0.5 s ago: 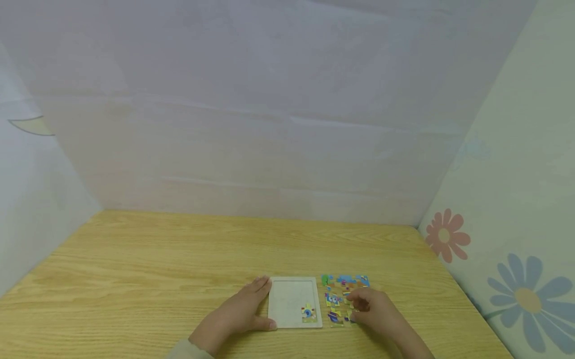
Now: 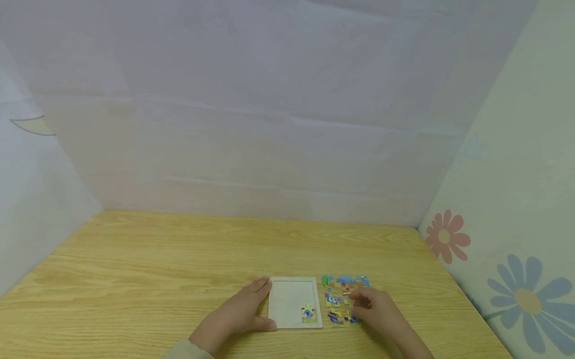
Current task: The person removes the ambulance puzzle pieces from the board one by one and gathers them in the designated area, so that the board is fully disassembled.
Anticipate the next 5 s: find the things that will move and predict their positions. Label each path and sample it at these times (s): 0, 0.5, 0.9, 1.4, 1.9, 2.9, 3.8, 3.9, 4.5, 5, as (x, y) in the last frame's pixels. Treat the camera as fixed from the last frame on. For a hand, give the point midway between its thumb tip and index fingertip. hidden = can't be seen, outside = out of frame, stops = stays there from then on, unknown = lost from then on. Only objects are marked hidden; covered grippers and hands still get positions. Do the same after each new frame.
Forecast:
right hand: (341, 306) (331, 293) (316, 300) (303, 310) (296, 314) (297, 316) (299, 317) (298, 317) (300, 304) (305, 300)

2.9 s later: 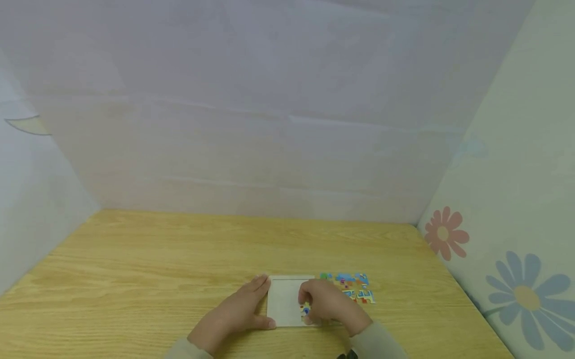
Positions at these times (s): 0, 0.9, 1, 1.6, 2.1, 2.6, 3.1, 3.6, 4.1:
yellow corner puzzle piece with blue wheel: (306, 312) (308, 310) (308, 311) (310, 309) (314, 305) (333, 300) (354, 299) (372, 310) (372, 312)
right hand: (296, 315) (298, 316) (297, 315) (299, 303) (304, 298) (322, 296) (346, 296) (363, 303) (362, 305)

